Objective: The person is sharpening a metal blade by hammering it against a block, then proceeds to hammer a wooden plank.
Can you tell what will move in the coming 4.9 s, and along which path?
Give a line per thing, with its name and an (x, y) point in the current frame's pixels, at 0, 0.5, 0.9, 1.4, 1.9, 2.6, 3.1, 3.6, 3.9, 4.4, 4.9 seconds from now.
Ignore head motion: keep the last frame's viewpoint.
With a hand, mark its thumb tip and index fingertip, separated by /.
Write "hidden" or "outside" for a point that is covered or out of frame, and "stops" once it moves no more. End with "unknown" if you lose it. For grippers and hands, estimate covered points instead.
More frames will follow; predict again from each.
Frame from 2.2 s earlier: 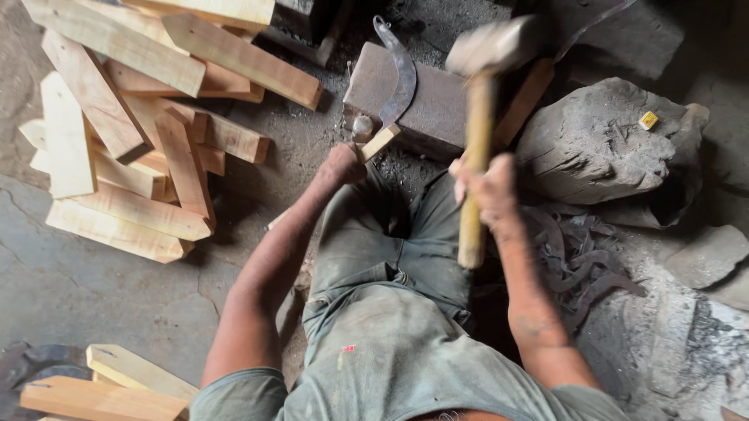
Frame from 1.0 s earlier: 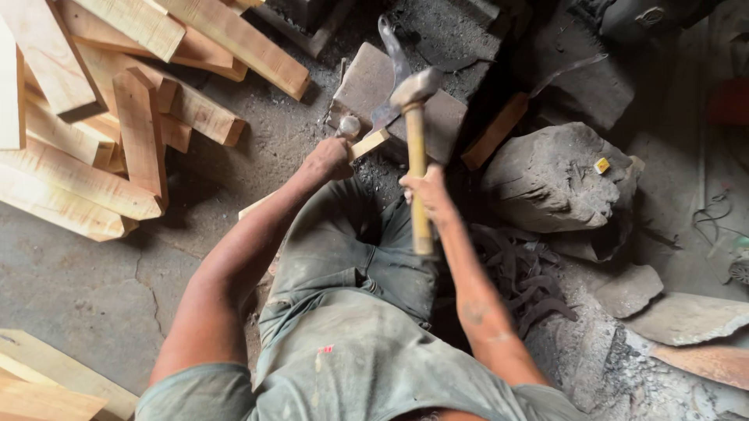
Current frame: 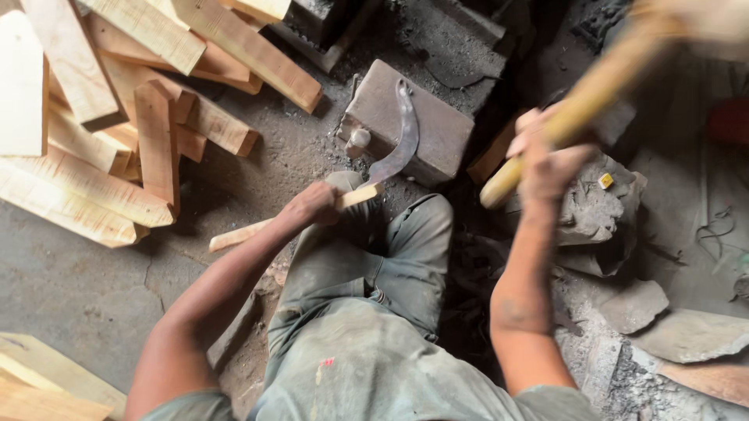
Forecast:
hammer with yellow handle: (609, 80) (454, 123) (554, 84) (432, 154) (450, 188) (450, 206) (452, 215) (450, 212) (449, 209) (442, 188) (462, 208)
curved blade mounted on wooden base: (355, 196) (344, 206) (334, 216) (330, 212) (309, 225) (180, 236) outside outside outside outside hidden
pointed wooden plank: (96, 189) (96, 189) (96, 189) (96, 189) (96, 189) (96, 189) (96, 189) (96, 189) (96, 189) (257, 205) (277, 179)
left hand: (333, 210)/(339, 204) (319, 217)/(336, 208) (311, 225)/(332, 212) (307, 221)/(330, 207) (307, 255)/(311, 235) (183, 284)/(164, 268) outside (126, 223)/(137, 232) (117, 226)/(131, 226) (276, 178)/(288, 170) (281, 212)/(278, 218)
right hand: (534, 117)/(537, 126) (427, 156)/(433, 162) (479, 129)/(487, 133) (415, 189)/(421, 192) (432, 214)/(435, 219) (428, 229)/(440, 230) (432, 237)/(445, 236) (431, 235)/(442, 232) (430, 233)/(441, 231) (430, 206)/(439, 207) (482, 296)/(485, 305)

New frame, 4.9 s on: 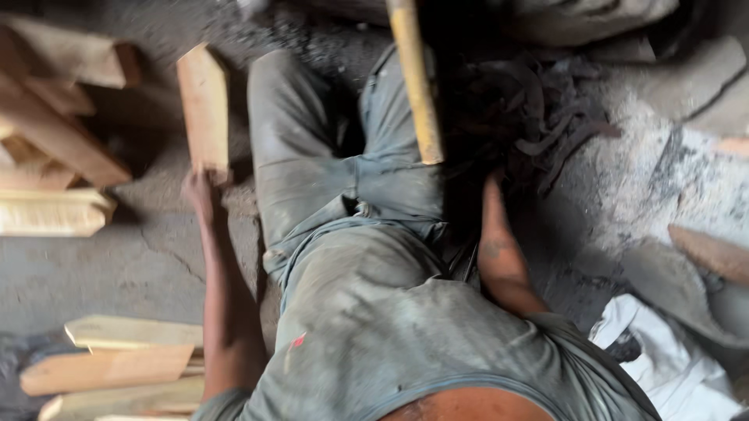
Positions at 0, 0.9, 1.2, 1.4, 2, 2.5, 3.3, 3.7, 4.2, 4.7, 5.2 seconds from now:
hammer with yellow handle: (410, 53) (410, 53) (410, 53) (410, 53) (408, 77) outside (431, 54) outside outside outside outside
pointed wooden plank: (205, 115) (203, 140) (218, 137) (210, 151) stops
curved metal blade: hidden hidden (524, 162) (487, 111) (293, 4) (283, 3) (334, 2) outside outside outside outside
left hand: (214, 163)/(217, 169) (212, 173)/(219, 176) (227, 158)/(224, 145) (370, 180)/(371, 145) (291, 50)/(305, 64) (289, 41)/(304, 61) (307, 57)/(300, 12) (311, 39)/outside (314, 40)/(313, 9) (312, 32)/outside (309, 26)/outside
right hand: (484, 152)/(491, 159) (469, 135)/(472, 135) (531, 150)/(541, 150) (522, 135)/(529, 137) (397, 82)/(404, 77) (393, 23)/(402, 24) (412, 64)/(426, 59) outside outside outside outside

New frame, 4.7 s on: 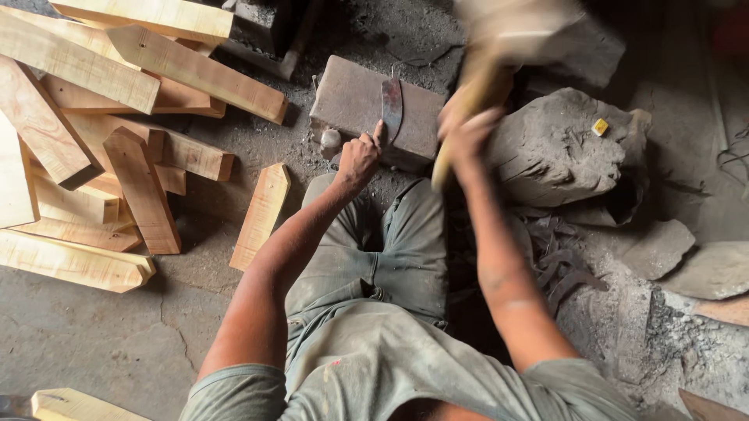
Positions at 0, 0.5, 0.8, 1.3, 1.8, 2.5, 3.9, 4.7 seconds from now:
hammer with yellow handle: (477, 84) (591, 51) (416, 127) (453, 169) (639, 62) (441, 172) (431, 152) (403, 129)
curved metal blade: (392, 115) (389, 109) (388, 116) (386, 124) (397, 91) (393, 126) (371, 157) (333, 142)
left hand: (369, 146)/(376, 118) (367, 143)/(375, 114) (366, 145)/(374, 116) (361, 159)/(352, 166) (381, 127)/(368, 138) (388, 170)/(371, 181) (358, 197)/(351, 193) (335, 167)/(340, 184)
right hand: (454, 100)/(467, 100) (520, 50)/(519, 68) (414, 143)/(424, 139) (436, 181)/(448, 178) (582, 41)/(626, 33) (425, 183)/(439, 185) (415, 171)/(428, 167) (397, 158)/(405, 156)

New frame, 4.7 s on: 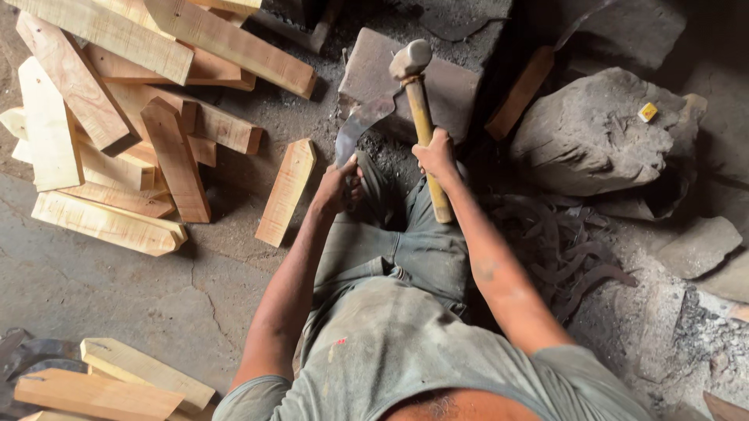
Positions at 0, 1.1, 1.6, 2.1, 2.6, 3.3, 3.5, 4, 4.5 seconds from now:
hammer with yellow handle: (424, 123) (406, 125) (426, 146) (425, 137) stops
pointed wooden plank: (286, 193) (286, 193) (286, 193) (291, 184) (302, 205) (346, 161) (392, 142) (408, 176) (404, 175)
curved metal blade: (352, 131) (340, 148) (333, 156) (434, 149) (495, 148) (517, 108) (528, 79) (482, 53) (429, 37)
left hand: (353, 156)/(357, 174) (344, 170)/(347, 189) (338, 184)/(345, 192) (314, 172)/(297, 171) (292, 198)/(283, 206) (333, 160)/(361, 157) (386, 136)/(410, 136) (408, 167)/(410, 168) (403, 166)/(404, 171)
right hand: (417, 151)/(425, 149) (405, 149)/(415, 143) (417, 157)/(441, 145) (408, 179)/(402, 178) (458, 198)/(448, 187) (465, 168)/(455, 157) (480, 134)/(466, 123) (462, 72)/(452, 69) (419, 45)/(408, 49)

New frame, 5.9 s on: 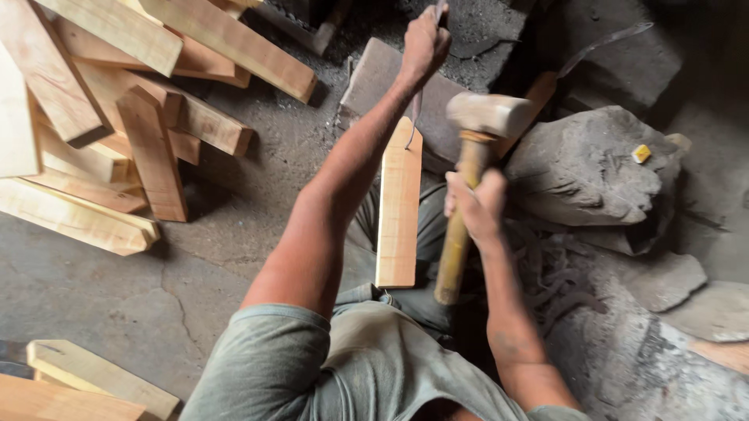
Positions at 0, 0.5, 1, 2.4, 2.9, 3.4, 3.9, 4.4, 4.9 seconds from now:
hammer with yellow handle: (468, 187) (438, 209) (640, 214) (746, 266) (487, 180) (451, 192) (459, 202) (454, 212) (671, 62)
pointed wooden plank: (399, 205) (405, 204) (403, 202) (412, 193) (408, 189) (405, 185) (399, 193) (382, 83) (374, 75)
curved metal blade: (433, 29) (436, 14) (441, 25) (418, 32) (415, 36) (412, 19) (469, 17) (491, 145) (477, 124)
left hand: (438, 25)/(442, 10) (431, 29)/(430, 21) (434, 42)/(439, 21) (408, 180)/(400, 188) (404, 179)/(397, 187) (401, 176)/(395, 182) (411, 186)/(403, 160) (399, 125)/(430, 75) (391, 118)/(416, 71)
right hand: (449, 175)/(456, 176) (425, 194)/(429, 194) (582, 168)/(598, 157) (634, 200)/(583, 175) (520, 158)/(486, 174) (442, 172)/(445, 196) (449, 171)/(455, 186) (442, 184)/(449, 195) (646, 56)/(604, 82)

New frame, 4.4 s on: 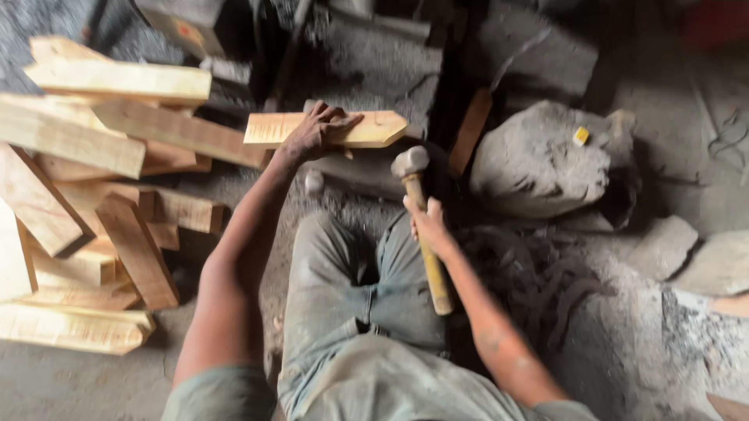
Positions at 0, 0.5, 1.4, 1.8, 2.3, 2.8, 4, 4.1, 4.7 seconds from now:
hammer with yellow handle: (423, 222) (513, 53) (414, 233) (424, 250) (424, 250) (424, 250) (508, 71) (428, 95) (466, 86)
pointed wooden plank: (328, 129) (322, 125) (328, 160) (353, 224) (402, 213) (395, 153) (280, 63) (281, 63) (279, 78)
curved metal blade: (435, 156) (421, 141) (435, 148) (382, 35) (248, 134) (248, 171) hidden hidden (298, 37)
left hand: (353, 160)/(365, 112) (347, 156)/(356, 112) (343, 165)/(330, 166) (347, 195)/(352, 203) (355, 195)/(376, 198) (410, 170)/(407, 97) (299, 86)/(289, 50) (300, 83)/(288, 47) (297, 91)/(287, 61)
right hand: (406, 200)/(416, 209) (494, 52)/(479, 79) (400, 215)/(411, 217) (391, 255)/(397, 233) (465, 224)/(462, 217) (430, 123)/(435, 122) (394, 116)/(408, 106) (367, 135)/(379, 125) (401, 137)/(408, 134)

